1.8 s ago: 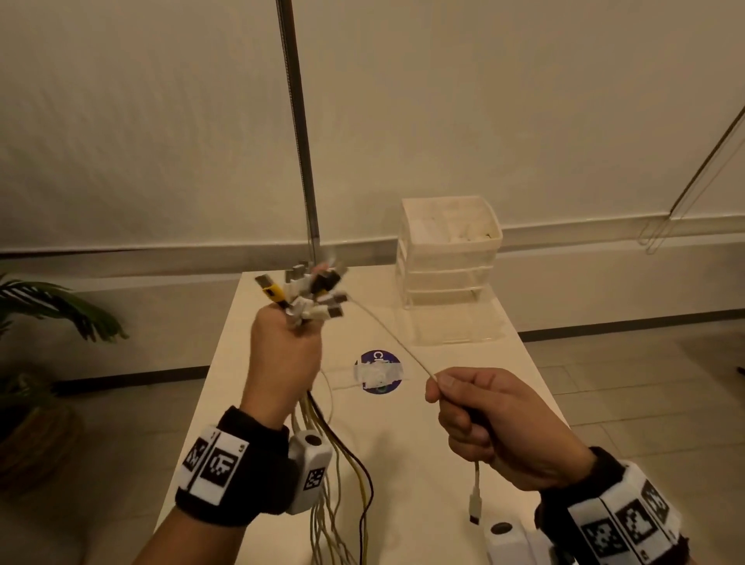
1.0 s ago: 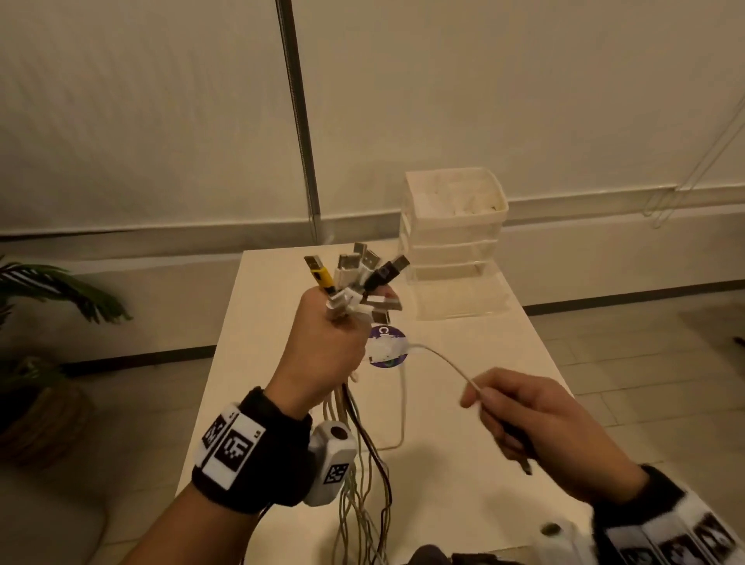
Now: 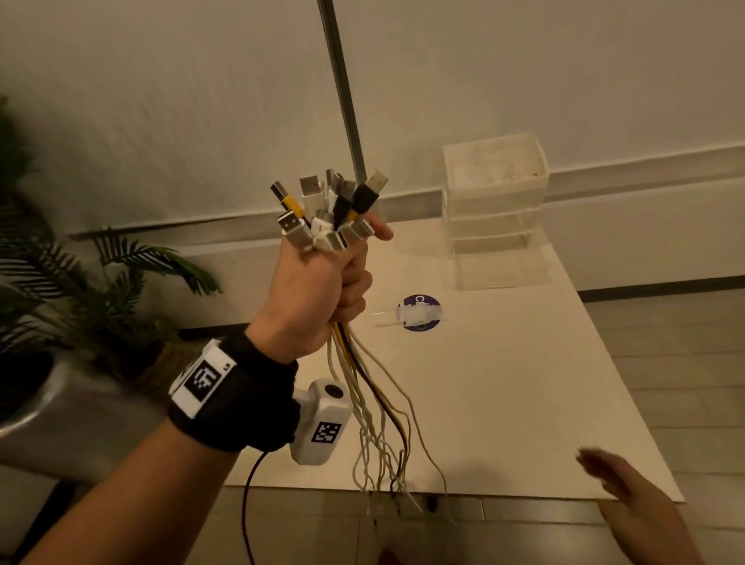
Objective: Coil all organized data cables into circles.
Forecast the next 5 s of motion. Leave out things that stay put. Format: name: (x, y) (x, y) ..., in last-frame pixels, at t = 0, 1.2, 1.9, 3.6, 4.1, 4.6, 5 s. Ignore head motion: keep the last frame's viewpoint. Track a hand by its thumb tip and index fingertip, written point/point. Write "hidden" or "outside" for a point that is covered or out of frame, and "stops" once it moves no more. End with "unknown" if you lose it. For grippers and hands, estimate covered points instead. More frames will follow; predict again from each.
bundle of white, yellow and black data cables: hidden (279, 325) (204, 358) (270, 457) (300, 381) (292, 376) (319, 391)

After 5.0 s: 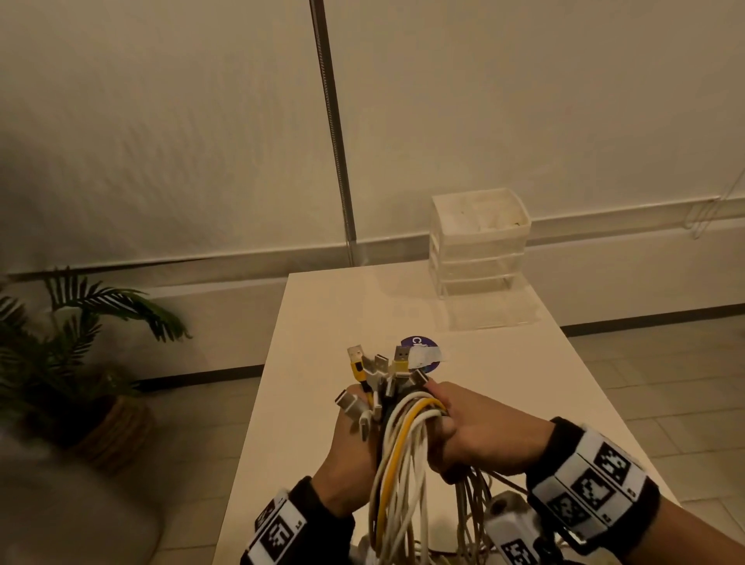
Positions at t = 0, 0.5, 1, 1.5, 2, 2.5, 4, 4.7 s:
bundle of white, yellow and black data cables: (402, 448) (419, 430) (346, 355) (379, 364) (419, 354) (414, 351) (368, 403) (450, 413)
left hand: (422, 398)/(432, 406) (405, 407)/(400, 368) (330, 309)/(337, 331) (349, 329)/(348, 323) (402, 311)/(396, 327) (406, 326)/(386, 344) (364, 358)/(334, 357) (445, 389)/(444, 386)
right hand: (426, 464)/(411, 432) (391, 426)/(374, 405) (387, 487)/(414, 499) (398, 492)/(392, 441) (403, 392)/(388, 373) (418, 370)/(404, 405) (540, 460)/(557, 448) (435, 334)/(455, 306)

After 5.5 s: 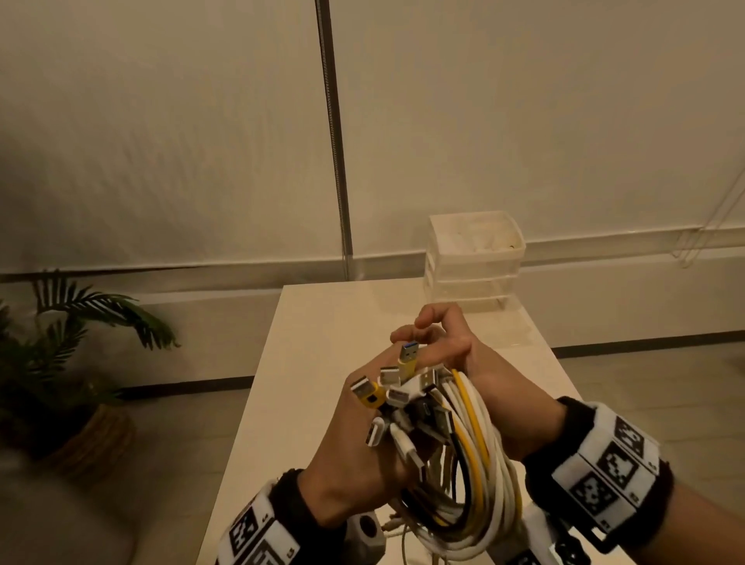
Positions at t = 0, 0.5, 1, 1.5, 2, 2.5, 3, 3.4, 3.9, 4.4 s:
bundle of white, yellow and black data cables: (454, 454) (434, 429) (419, 411) (423, 352) (433, 344) (430, 358) (408, 361) (381, 337) (360, 328) (398, 408)

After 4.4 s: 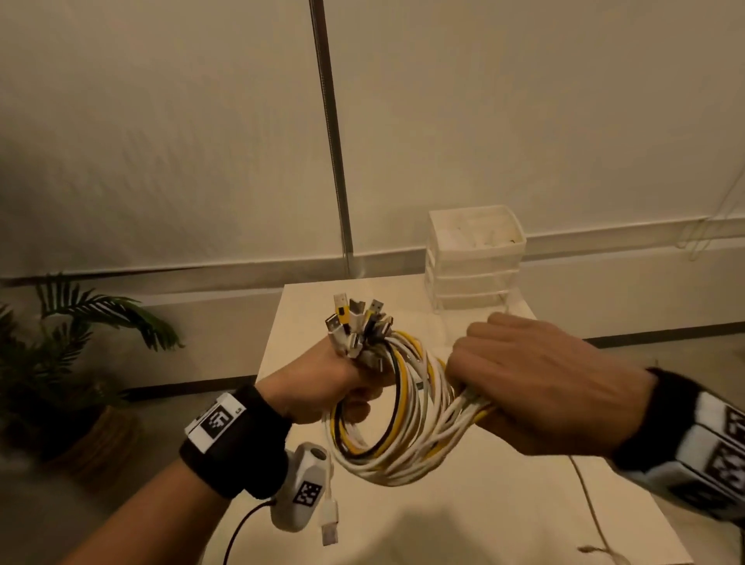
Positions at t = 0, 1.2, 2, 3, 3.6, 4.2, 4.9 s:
bundle of white, yellow and black data cables: (393, 408) (418, 460) (414, 464) (378, 311) (354, 333) (371, 322) (378, 353)
left hand: (399, 378)/(389, 374) (430, 448)/(441, 415) (429, 452)/(442, 441) (361, 311)/(366, 302) (329, 324)/(335, 313) (355, 304)/(378, 307) (356, 356)/(363, 337)
right hand: (457, 411)/(465, 405) (393, 412)/(372, 322) (415, 437)/(350, 333) (384, 405)/(367, 402) (451, 371)/(415, 369) (484, 410)/(463, 399) (408, 342)/(429, 276)

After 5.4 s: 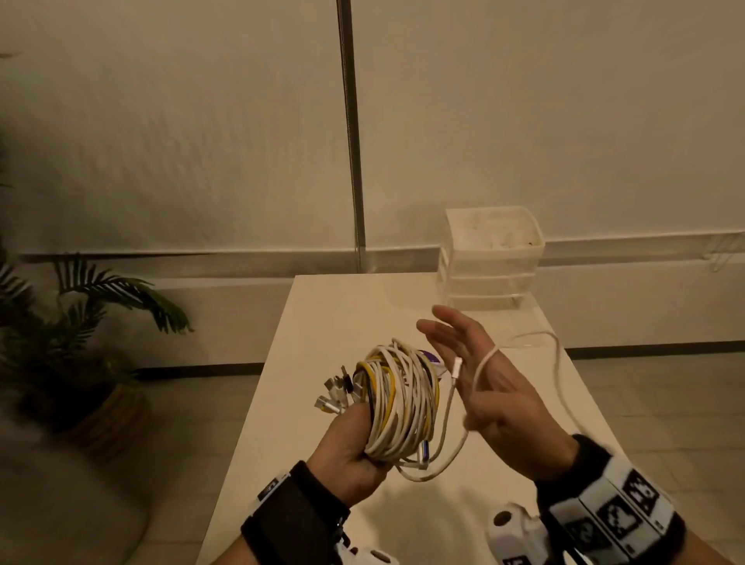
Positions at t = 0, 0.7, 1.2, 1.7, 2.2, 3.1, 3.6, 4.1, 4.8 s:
bundle of white, yellow and black data cables: (396, 402) (395, 393) (411, 435) (398, 432) (400, 476) (406, 397) (415, 338) (384, 341) (381, 419)
left hand: (403, 396)/(423, 391) (404, 401)/(419, 393) (389, 423)/(389, 417) (386, 393)/(396, 403) (394, 428)/(407, 425) (390, 360)/(393, 350) (381, 315)/(386, 311) (353, 338)/(357, 334) (364, 410)/(364, 407)
right hand: (466, 437)/(428, 322) (399, 407)/(430, 334) (398, 358)/(401, 323) (408, 362)/(410, 349) (387, 328)/(408, 349) (410, 349)/(394, 366) (401, 403)/(392, 387) (400, 395)/(407, 341) (415, 386)/(405, 403)

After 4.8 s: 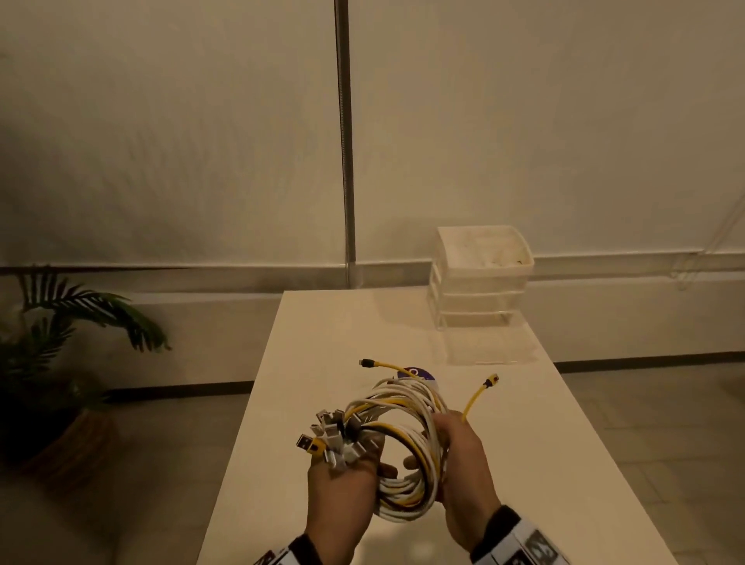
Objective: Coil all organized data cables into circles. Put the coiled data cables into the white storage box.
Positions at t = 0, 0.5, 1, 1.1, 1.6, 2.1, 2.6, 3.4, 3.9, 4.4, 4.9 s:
bundle of white, yellow and black data cables: (393, 445) (421, 468) (410, 499) (416, 504) (488, 449) (514, 318) (492, 324) (491, 331) (493, 333) (488, 336) (487, 335)
left hand: (375, 435)/(374, 432) (415, 468)/(413, 443) (407, 505)/(405, 474) (412, 506)/(407, 479) (487, 459)/(487, 433) (506, 324)/(503, 320) (488, 329)/(480, 319) (486, 334)/(452, 313) (495, 340)/(483, 320) (494, 343)/(481, 323) (495, 344)/(489, 324)
right hand: (429, 409)/(418, 427) (430, 451)/(430, 444) (414, 484)/(418, 478) (418, 494)/(418, 477) (499, 450)/(492, 436) (531, 323)/(522, 313) (503, 326)/(498, 319) (509, 326)/(522, 317) (521, 338)/(518, 329) (516, 353)/(502, 338) (505, 339)/(497, 328)

